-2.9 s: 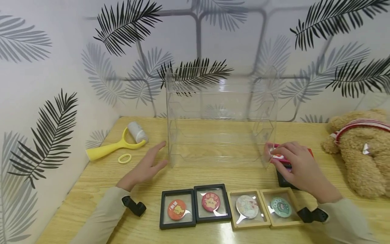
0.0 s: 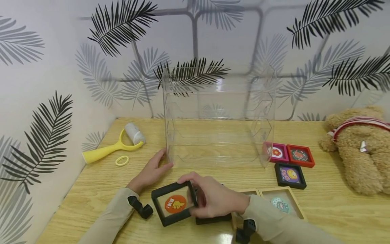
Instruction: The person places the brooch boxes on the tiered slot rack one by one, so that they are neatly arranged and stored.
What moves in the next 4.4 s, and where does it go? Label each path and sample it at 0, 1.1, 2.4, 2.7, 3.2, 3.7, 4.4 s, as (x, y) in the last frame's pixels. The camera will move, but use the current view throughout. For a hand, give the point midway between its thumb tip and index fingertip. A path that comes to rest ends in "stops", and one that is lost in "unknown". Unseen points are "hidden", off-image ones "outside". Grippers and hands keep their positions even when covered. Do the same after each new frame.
black box with orange thumbs-up brooch: (175, 203) (204, 63) (193, 74) stops
black box with red star brooch: (213, 218) (213, 218) (213, 218) (213, 218) (213, 218) (210, 202) (206, 207)
right hand: (187, 188) (213, 58) (224, 101) (226, 130) (218, 176) (212, 198) (208, 199)

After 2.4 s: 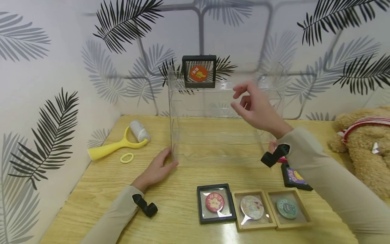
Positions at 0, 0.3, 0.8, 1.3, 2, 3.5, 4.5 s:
black box with red star brooch: (216, 203) (216, 203) (216, 203) (217, 204) (212, 209) (240, 121) (247, 55)
right hand: (230, 99) (231, 130) (223, 175) (217, 197) (213, 198) (243, 106) (257, 52)

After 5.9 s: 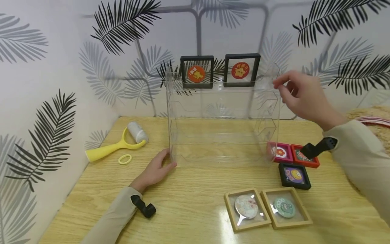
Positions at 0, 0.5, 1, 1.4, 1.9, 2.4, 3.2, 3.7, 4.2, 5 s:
wood-colored box with white patterned brooch: (247, 208) (247, 208) (247, 208) (248, 209) (248, 209) (253, 188) (225, 113) (209, 91) (201, 101) (201, 100)
right hand: (270, 91) (261, 151) (255, 192) (253, 199) (253, 199) (259, 181) (239, 107) (219, 86) (209, 94) (248, 131)

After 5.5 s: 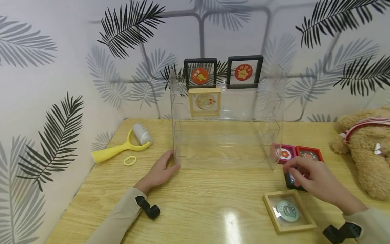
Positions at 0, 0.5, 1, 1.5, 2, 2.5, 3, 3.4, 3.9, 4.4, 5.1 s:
wood-colored box with teal brooch: (289, 211) (289, 211) (291, 217) (290, 215) (270, 194) (247, 141) (247, 88) (246, 96) (245, 99) stops
right hand: (279, 167) (281, 191) (285, 202) (284, 207) (269, 182) (254, 128) (257, 86) (254, 91) (261, 90) (295, 98) (285, 145)

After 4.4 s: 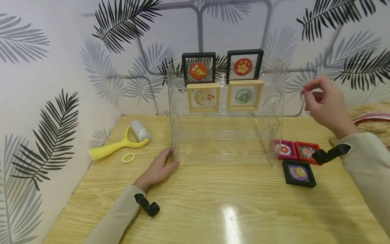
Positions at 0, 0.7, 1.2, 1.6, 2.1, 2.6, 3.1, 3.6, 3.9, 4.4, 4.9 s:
pink box with red flower brooch: (284, 149) (284, 149) (284, 149) (284, 149) (284, 148) (297, 130) (294, 117) (227, 118) (209, 121) (205, 128) (204, 127)
right hand: (295, 94) (285, 141) (281, 146) (280, 147) (279, 146) (293, 130) (297, 110) (233, 114) (214, 118) (209, 123) (254, 118)

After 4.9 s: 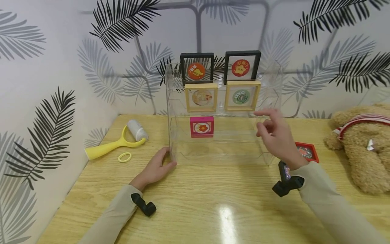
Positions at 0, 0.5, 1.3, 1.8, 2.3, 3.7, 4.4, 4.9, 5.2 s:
red box with dark floral brooch: (306, 152) (306, 152) (304, 152) (311, 143) (322, 133) (237, 128) stops
small black box with purple brooch: (286, 171) (286, 171) (286, 171) (286, 171) (286, 171) (286, 171) (286, 171) (296, 174) (299, 177)
right hand: (251, 119) (299, 127) (298, 149) (302, 146) (321, 128) (245, 120) (293, 151) (290, 169) (292, 171)

